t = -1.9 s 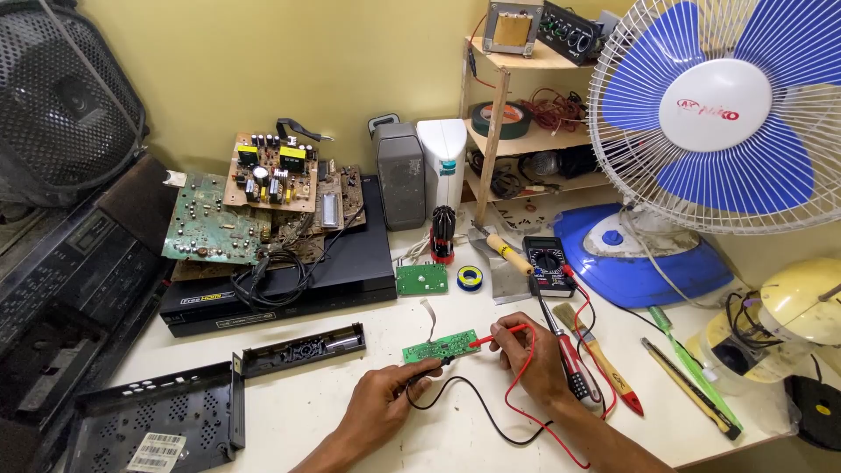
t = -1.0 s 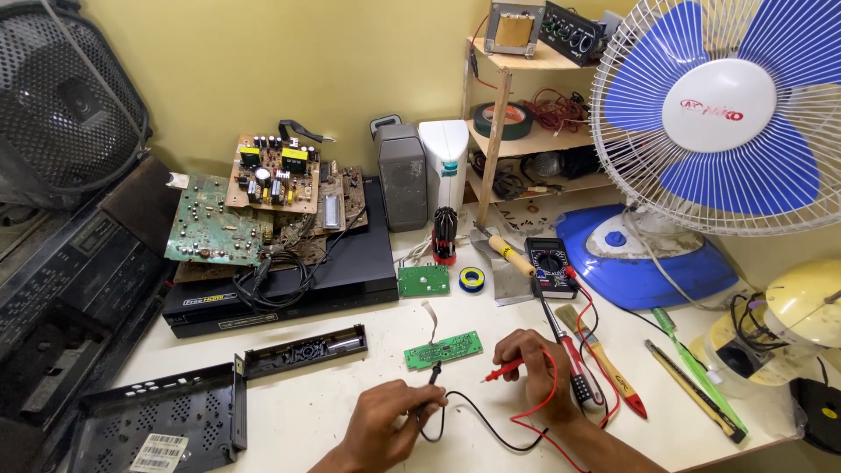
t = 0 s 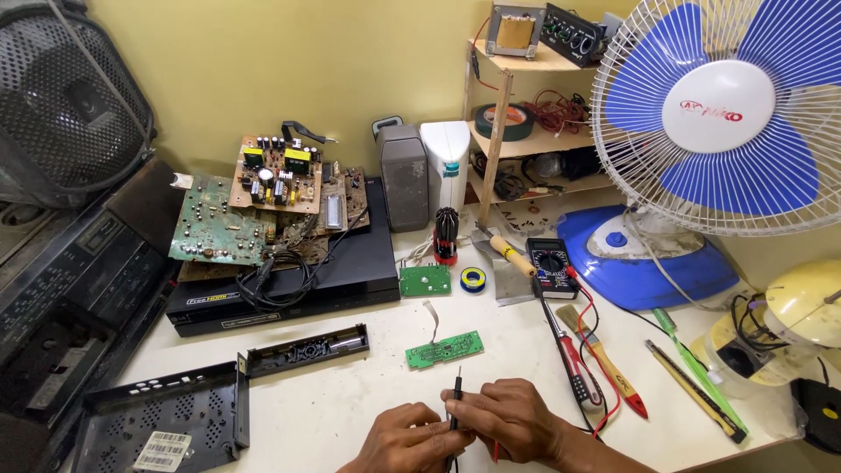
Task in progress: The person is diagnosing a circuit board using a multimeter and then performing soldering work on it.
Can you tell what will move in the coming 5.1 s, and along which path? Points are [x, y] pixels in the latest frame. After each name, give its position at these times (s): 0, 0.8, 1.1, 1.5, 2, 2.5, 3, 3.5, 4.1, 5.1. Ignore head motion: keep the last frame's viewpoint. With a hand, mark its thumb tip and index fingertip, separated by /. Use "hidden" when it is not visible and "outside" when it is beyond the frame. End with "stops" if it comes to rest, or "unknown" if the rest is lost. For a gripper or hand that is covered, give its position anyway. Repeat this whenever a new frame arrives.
red multimeter probe: [497, 447] [483, 356] [503, 333] [509, 327] [511, 325] [510, 324] [510, 324] [498, 326] stops
black multimeter probe: [456, 401] [481, 382] [513, 349] [521, 343] stops
left hand: [456, 438]/[469, 437] [444, 409]/[440, 386] [426, 376]/[407, 333] [426, 374]/[409, 340] [424, 372]/[415, 344] [422, 374]/[413, 345] [420, 370]/[411, 340] [423, 369]/[425, 353] [414, 348]/[423, 374] [403, 342]/[415, 367]
right hand: [466, 429]/[451, 404] [478, 390]/[473, 379] [503, 353]/[499, 345] [512, 342]/[508, 336] [515, 339]/[510, 330] [512, 338]/[507, 330] [502, 342]/[505, 330] [489, 353]/[496, 335] [493, 346]/[503, 330] [495, 345]/[501, 329]

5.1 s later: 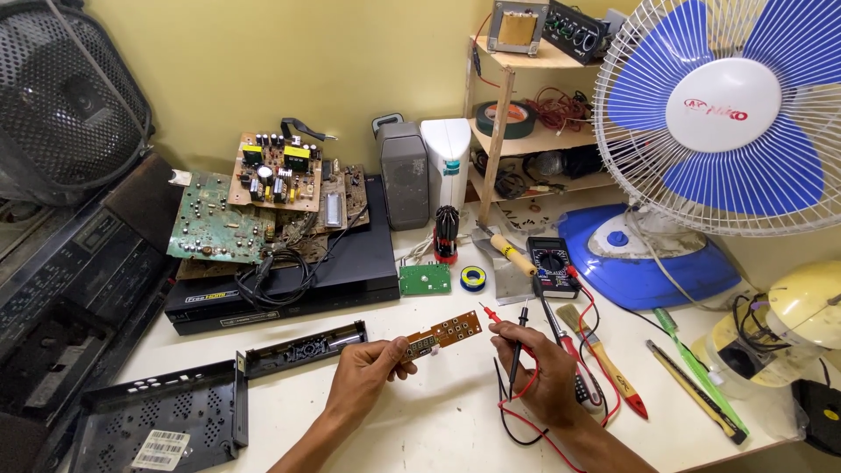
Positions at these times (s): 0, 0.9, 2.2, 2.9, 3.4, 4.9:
red multimeter probe: [499, 323] [497, 324] [501, 319] [498, 320] [500, 318] [470, 373]
black multimeter probe: [519, 336] [518, 336] [523, 332] [519, 329] [515, 334] [460, 391]
left hand: [404, 341]/[415, 366] [411, 350]/[421, 372] [428, 372]/[428, 343] [424, 365]/[416, 331] [420, 369]/[414, 343] [475, 469]/[479, 432]
right hand: [496, 345]/[502, 329] [491, 349]/[503, 330] [494, 350]/[507, 328] [493, 348]/[502, 325] [497, 343]/[497, 326] [467, 424]/[446, 397]

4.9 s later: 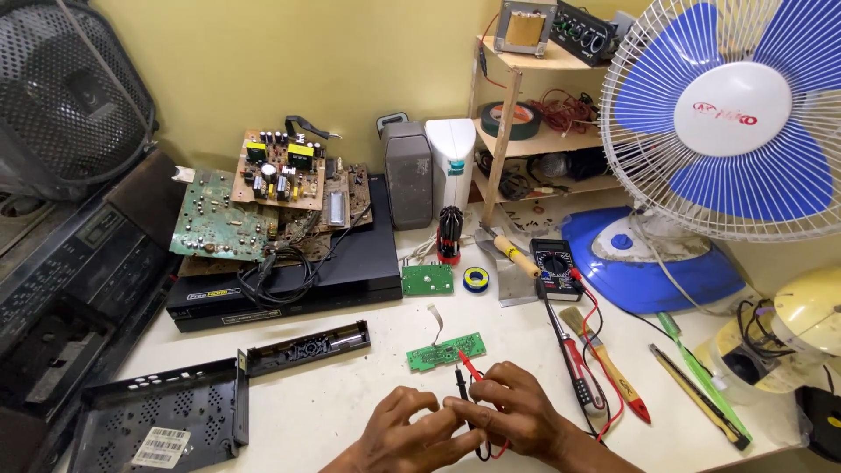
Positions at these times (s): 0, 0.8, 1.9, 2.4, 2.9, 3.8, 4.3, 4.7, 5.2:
red multimeter probe: [474, 374] [516, 322] [473, 346] [480, 344] [478, 344] [472, 347] stops
black multimeter probe: [464, 393] [423, 373] [397, 347] [397, 355] [391, 344] [393, 348] [399, 346] stops
left hand: [479, 472]/[482, 434] [422, 383]/[424, 394] [374, 350]/[387, 339] [374, 346]/[386, 345] [395, 360]/[391, 344] [380, 343]/[397, 341] [390, 344]/[403, 336] stops
right hand: [470, 426]/[449, 398] [527, 330]/[514, 310] [488, 348]/[479, 339] [490, 345]/[486, 340] [495, 352]/[489, 342] [485, 350]/[477, 341] [481, 352]/[474, 338] stops

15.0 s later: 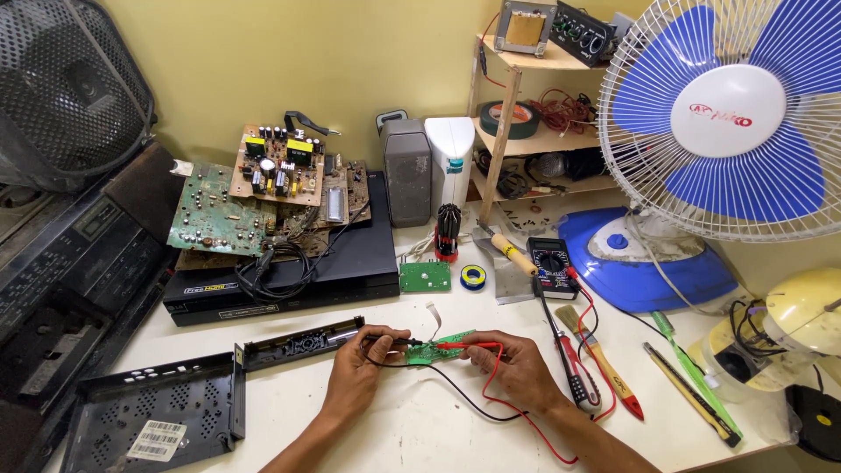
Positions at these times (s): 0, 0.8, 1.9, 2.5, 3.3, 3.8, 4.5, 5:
red multimeter probe: [464, 346] [464, 345] [464, 345] [464, 345] [481, 336] [476, 338] stops
right hand: [469, 350]/[460, 340] [470, 351]/[460, 340] [470, 350]/[460, 340] [469, 351]/[460, 341] [492, 339]/[483, 333] [485, 341]/[477, 335] [478, 343]/[470, 336] [478, 344]/[469, 336]

